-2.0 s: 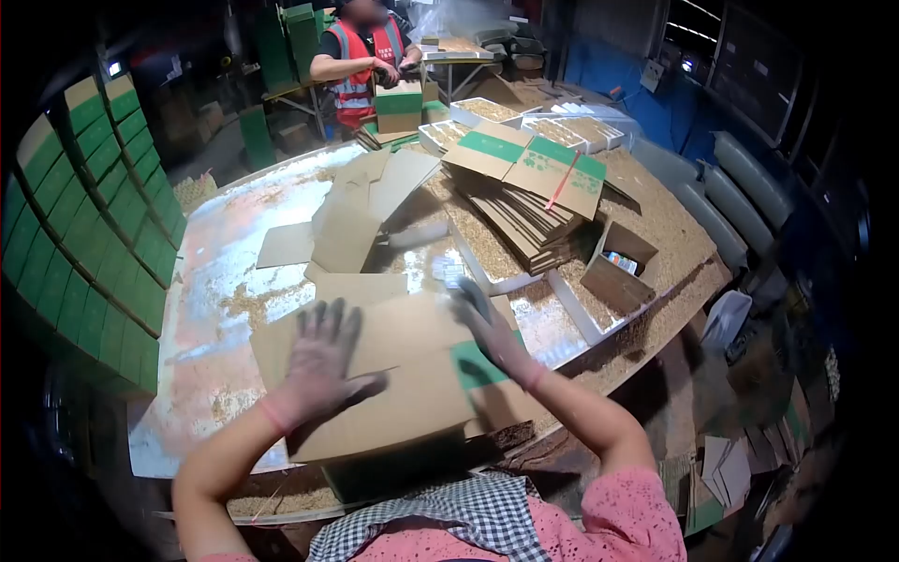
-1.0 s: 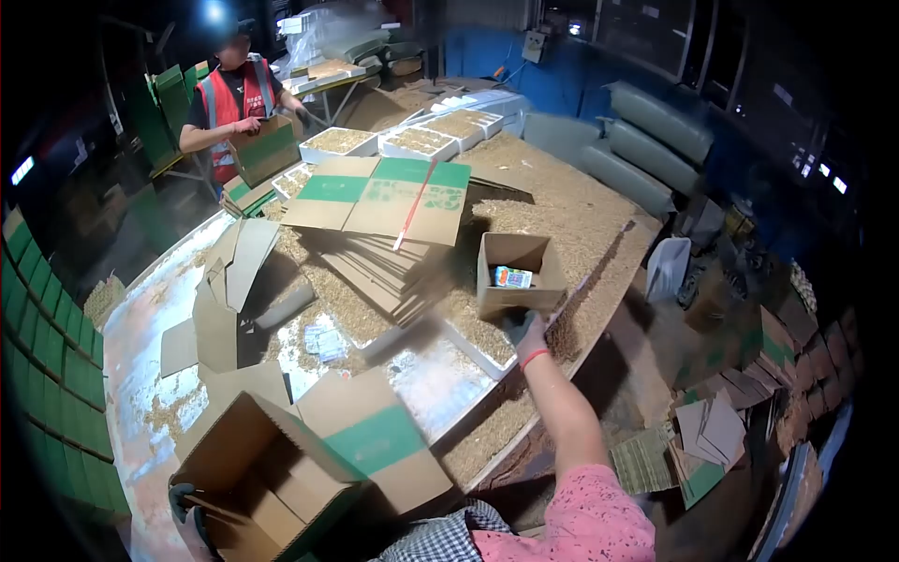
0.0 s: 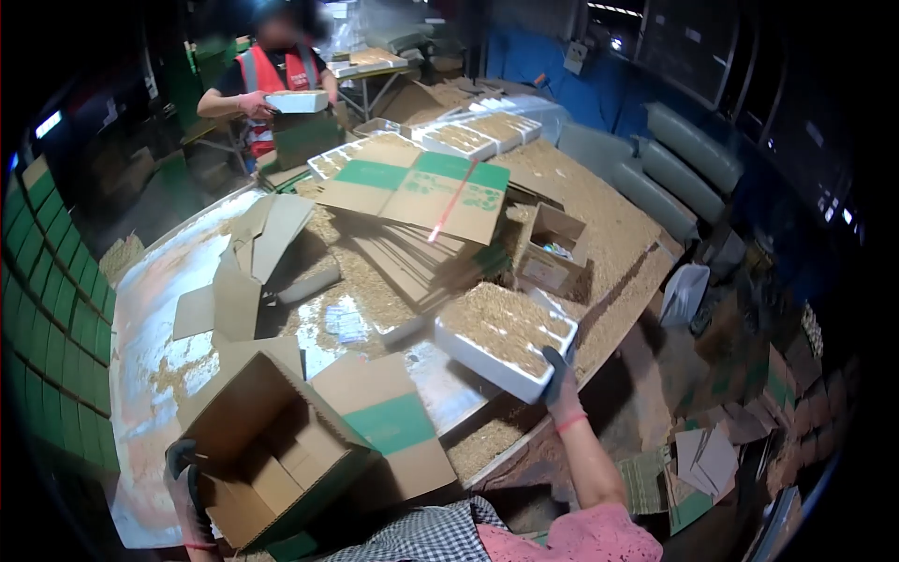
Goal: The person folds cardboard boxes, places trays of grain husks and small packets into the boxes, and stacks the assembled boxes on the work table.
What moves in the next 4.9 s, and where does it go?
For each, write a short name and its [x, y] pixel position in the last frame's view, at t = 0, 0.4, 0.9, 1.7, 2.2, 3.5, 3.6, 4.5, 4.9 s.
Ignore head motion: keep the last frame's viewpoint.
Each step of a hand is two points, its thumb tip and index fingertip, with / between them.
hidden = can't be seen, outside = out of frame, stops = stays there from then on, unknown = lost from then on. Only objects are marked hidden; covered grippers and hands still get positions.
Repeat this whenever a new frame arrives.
green and brown cardboard box: [274, 457] [285, 445] [278, 439] [281, 417] [270, 436] [272, 438] [272, 438] [272, 438] [272, 450]
white foam tray of husks: [503, 337] [261, 461] [273, 439] [285, 442] [285, 442] [285, 442] [285, 442] hidden hidden
plain cardboard liner sheet: [257, 360] [257, 360] [257, 360] [257, 360] [257, 360] [225, 377] [208, 351] [280, 452] [159, 471]
small colourful packet: hidden hidden hidden hidden hidden [333, 320] [339, 279] [271, 428] hidden
left hand: [192, 464]/[190, 449] [194, 418]/[194, 375] [200, 449]/[197, 419] [326, 412]/[327, 391] [201, 427]/[176, 386] [176, 387]/[167, 378] [171, 368]/[168, 356] [197, 478]/[183, 443] [268, 491]/[210, 460]
right hand: [546, 350]/[556, 334] [475, 339]/[443, 296] [317, 398]/[303, 381] [486, 195]/[494, 165] [286, 255]/[270, 237] [347, 314]/[346, 315] [347, 277]/[335, 275] [282, 439]/[253, 430] [306, 396]/[298, 361]

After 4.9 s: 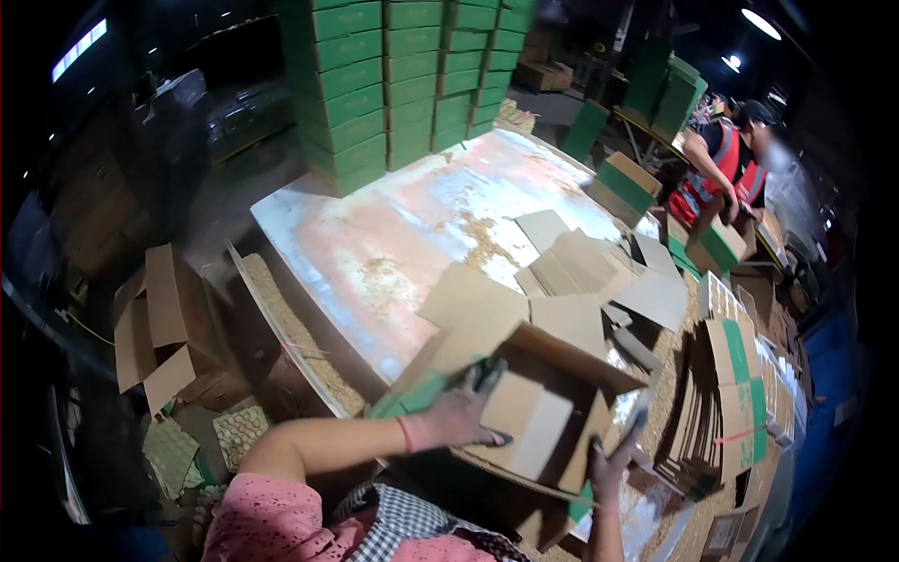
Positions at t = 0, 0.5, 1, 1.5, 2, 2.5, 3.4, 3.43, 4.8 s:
green and brown cardboard box: [541, 421] [329, 255] [326, 258] [408, 276] stops
green and brown cardboard box: [428, 393] [428, 393] [428, 393] [428, 393] [554, 439] [478, 205] [624, 443] [636, 449] [599, 488]
plain cardboard liner sheet: hidden [546, 306] [618, 337] [609, 365] stops
plain cardboard liner sheet: hidden [466, 282] [591, 361] hidden hidden hidden hidden hidden hidden
left hand: [504, 438]/[498, 361] [292, 291]/[278, 265] [297, 286]/[278, 262] [321, 301]/[323, 302] [437, 397]/[426, 351] [441, 387]/[415, 353] [614, 464]/[644, 410] [612, 463]/[641, 411] [589, 490]/[633, 413]
right hand: [608, 435]/[632, 413] [379, 247]/[396, 241] [555, 351]/[545, 325] [629, 462]/[655, 470] [637, 477]/[630, 474] [492, 250]/[496, 250] [665, 472]/[671, 452] [680, 472]/[697, 452] [625, 534]/[619, 513]

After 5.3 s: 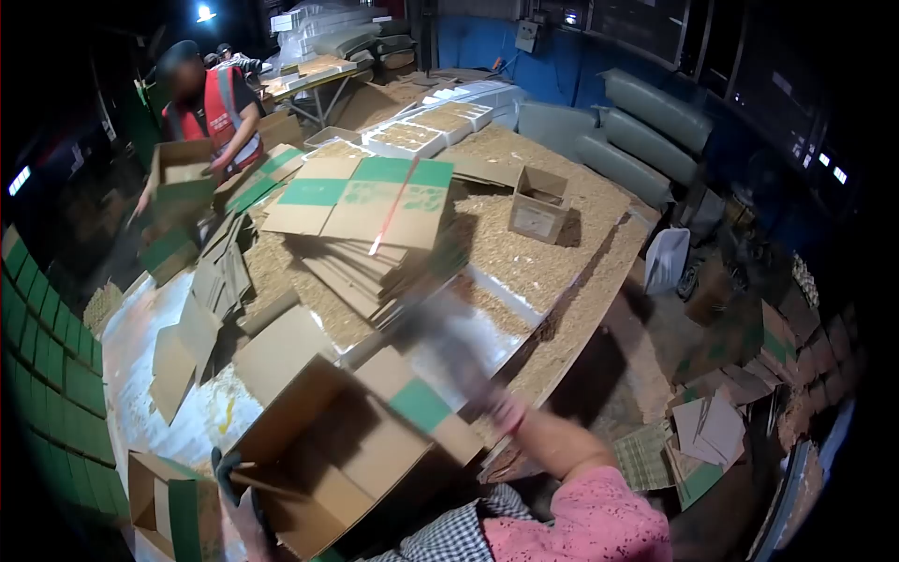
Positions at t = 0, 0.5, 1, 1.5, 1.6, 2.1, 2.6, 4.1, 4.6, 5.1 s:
green and brown cardboard box: [330, 457] [329, 458] [331, 425] [310, 447] [291, 464] [274, 465] [272, 465] [272, 465] [258, 476] [151, 416]
white foam tray of husks: [523, 288] [526, 291] [435, 304] [292, 440] [280, 466] [290, 471] [290, 471] hidden hidden hidden
plain cardboard liner sheet: [285, 351] [285, 351] [285, 351] [285, 351] [285, 351] [282, 360] [204, 367] [154, 469] stops
left hand: [254, 485]/[233, 454] [247, 476]/[247, 457] [230, 444]/[226, 408] [214, 472]/[199, 431] [210, 503]/[201, 466] [168, 452]/[168, 442] [188, 367]/[175, 327] [227, 554]/[226, 535] [275, 517]/[218, 503] [181, 543]/[173, 553]
right hand: [403, 378]/[401, 339] [545, 314]/[562, 304] [536, 342]/[520, 303] [330, 423]/[333, 395] [334, 444]/[336, 427] [264, 353]/[253, 320] [218, 335]/[200, 327] [266, 406]/[239, 398] [265, 434]/[270, 440] [156, 385]/[157, 389]

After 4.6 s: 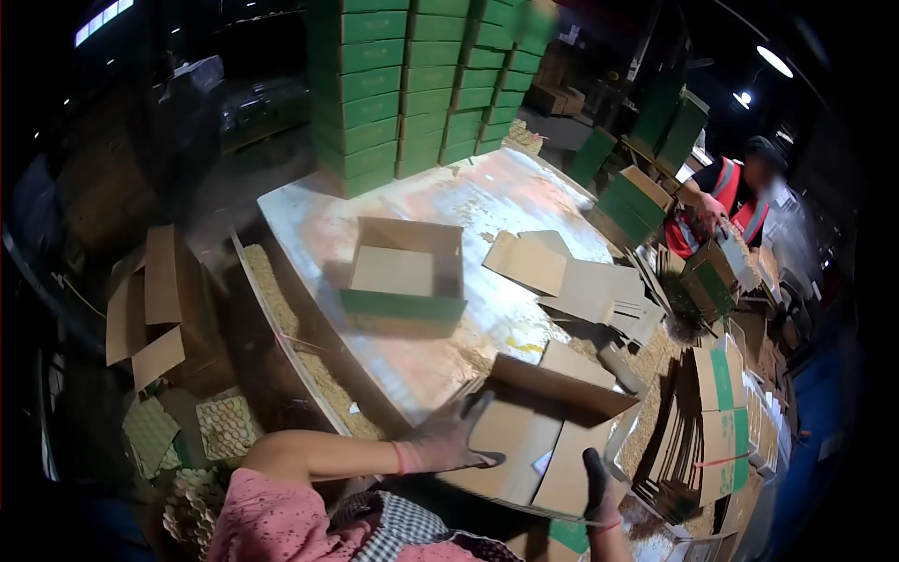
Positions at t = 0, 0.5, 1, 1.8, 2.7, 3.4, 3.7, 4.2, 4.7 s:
green and brown cardboard box: [405, 274] [394, 273] [419, 299] [469, 348] stops
green and brown cardboard box: [534, 438] [502, 254] [460, 290] [474, 286] stops
green and brown cardboard box: [548, 534] [548, 534] [548, 534] [628, 488] [613, 527] [613, 494] [596, 504] [589, 475] [589, 481]
small brown carton of packets: [707, 556] [707, 556] [707, 556] [707, 556] [707, 556] [707, 556] [707, 556] [721, 539] [726, 532]
left hand: [492, 460]/[483, 388] [359, 282]/[336, 262] [390, 282]/[412, 287] [522, 443]/[490, 394] outside [554, 456]/[572, 414] [574, 457]/[592, 427] [605, 452]/[605, 421] unknown
right hand: [594, 453]/[576, 449] [556, 275]/[544, 270] [509, 291]/[494, 292] [697, 504]/[723, 481] [689, 477]/[723, 455] [631, 560]/[623, 537] [573, 545]/[583, 531] [710, 554]/[726, 555] unknown

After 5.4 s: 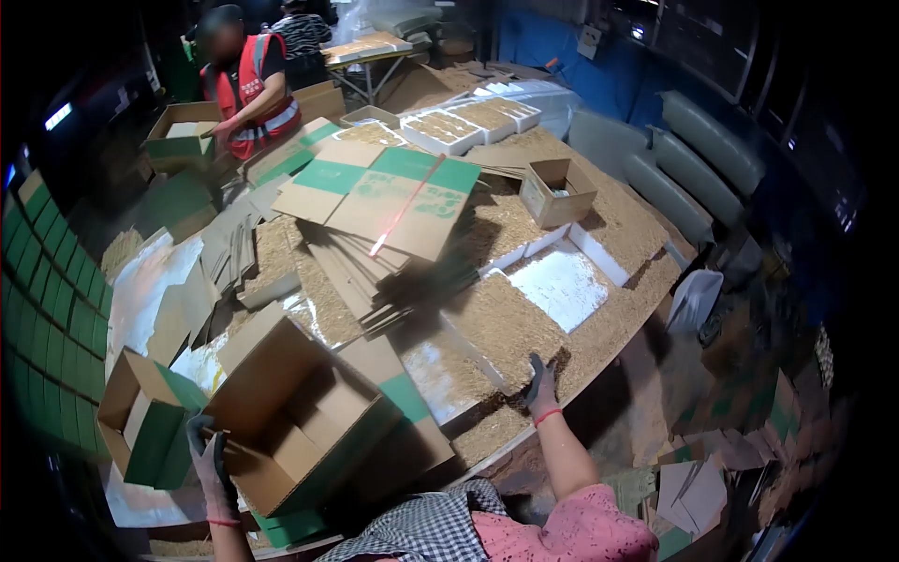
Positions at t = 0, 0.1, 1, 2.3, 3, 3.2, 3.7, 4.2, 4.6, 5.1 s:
green and brown cardboard box: [298, 419] [297, 417] [281, 440] [255, 442] stops
white foam tray of husks: [503, 330] [510, 334] [313, 413] [285, 451] [285, 451] [285, 451] [285, 451] hidden hidden hidden
plain cardboard liner sheet: hidden hidden hidden [243, 326] [220, 330] [180, 307] [171, 314] [261, 422] [264, 441] [111, 414]
small colourful packet: hidden hidden hidden hidden hidden hidden hidden [286, 305] [232, 305] [121, 417]
left hand: [218, 439]/[210, 423] [221, 442]/[213, 429] [206, 437]/[202, 397] [271, 411]/[264, 395] [158, 387]/[130, 356] [169, 342]/[161, 312] [141, 368]/[138, 340] [240, 483]/[262, 467] [271, 506]/[279, 476] [181, 493]/[184, 478]
right hand: [532, 354]/[543, 350] [547, 358]/[550, 351] [331, 397]/[334, 370] [352, 315]/[356, 312] [240, 321]/[234, 306] [210, 284]/[200, 281] [261, 311]/[258, 302] [270, 303]/[274, 296] [224, 330]/[212, 315] [264, 378]/[236, 369]

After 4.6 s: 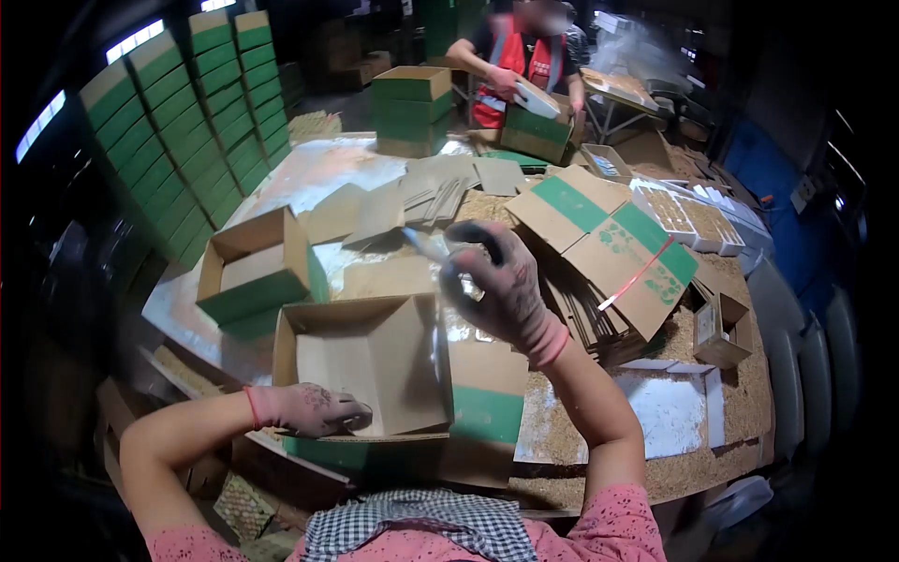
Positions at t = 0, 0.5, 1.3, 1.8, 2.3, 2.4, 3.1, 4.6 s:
green and brown cardboard box: [270, 316] [270, 316] [231, 315] [267, 323] stops
green and brown cardboard box: [257, 270] [257, 270] [238, 268] [271, 312] [257, 298] stops
green and brown cardboard box: [362, 370] [362, 370] [378, 221] [251, 242] stops
green and brown cardboard box: [464, 421] [464, 421] [464, 421] [464, 421] [402, 397] [397, 386] [376, 376] [391, 395]
plain cardboard liner sheet: [368, 372] [230, 246] stops
small colourful packet: [426, 246] [240, 256] stops
left hand: [335, 430]/[365, 412] [251, 357]/[264, 347] [222, 321]/[206, 284] [227, 314]/[211, 293] [327, 353]/[310, 343] [318, 356]/[305, 341] [299, 318]/[293, 300] [315, 356]/[322, 310]
right hand: [450, 277]/[455, 260] [445, 338]/[424, 312] [433, 230]/[424, 225] [285, 232]/[289, 235] [514, 390]/[532, 368] [520, 366]/[541, 344] [425, 430]/[441, 403] [305, 439]/[314, 424]

